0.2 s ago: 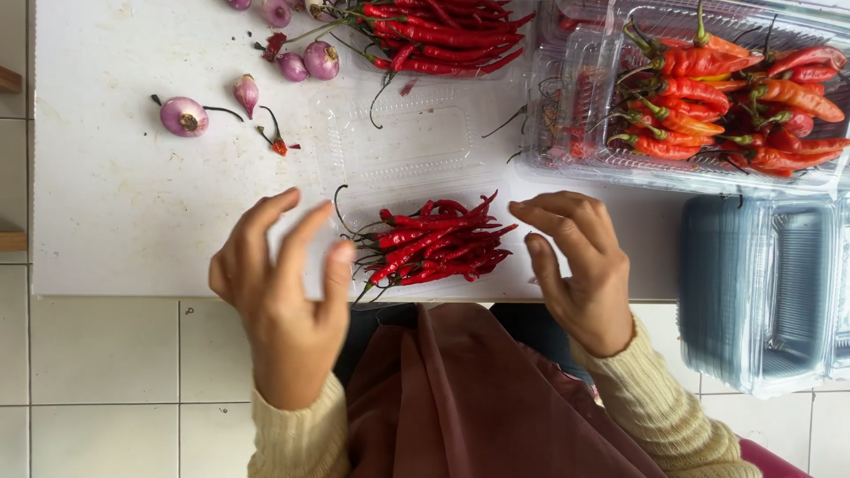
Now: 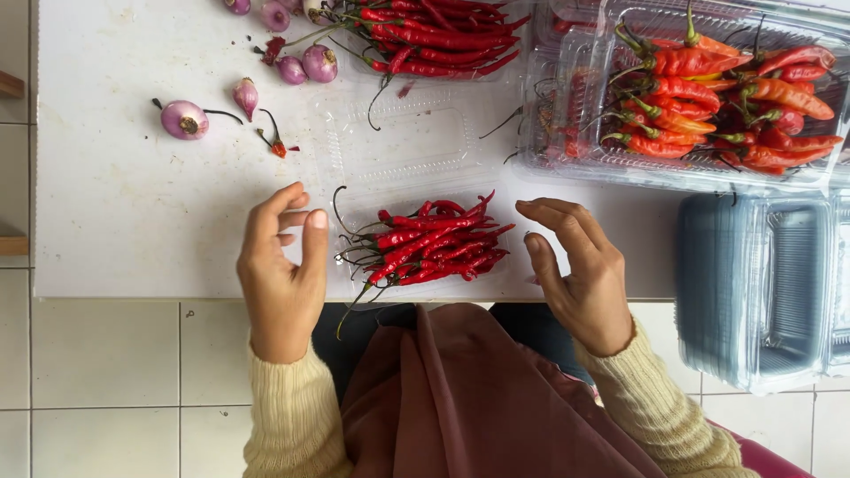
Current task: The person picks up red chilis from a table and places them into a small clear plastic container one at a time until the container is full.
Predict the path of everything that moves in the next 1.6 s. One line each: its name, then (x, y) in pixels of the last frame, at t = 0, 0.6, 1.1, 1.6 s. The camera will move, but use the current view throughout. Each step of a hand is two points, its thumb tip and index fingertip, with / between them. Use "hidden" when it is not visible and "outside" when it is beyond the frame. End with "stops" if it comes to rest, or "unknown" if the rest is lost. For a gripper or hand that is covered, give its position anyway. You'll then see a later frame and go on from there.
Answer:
clear plastic clamshell container with red chilis: (420, 239) (412, 257) (396, 263) (393, 262)
left hand: (319, 218)/(299, 190) (319, 221)/(300, 186) (283, 233)/(281, 208) (252, 263)/(296, 251)
right hand: (532, 235)/(522, 209) (516, 240)/(508, 227) (505, 235)/(487, 207) (525, 223)/(490, 195)

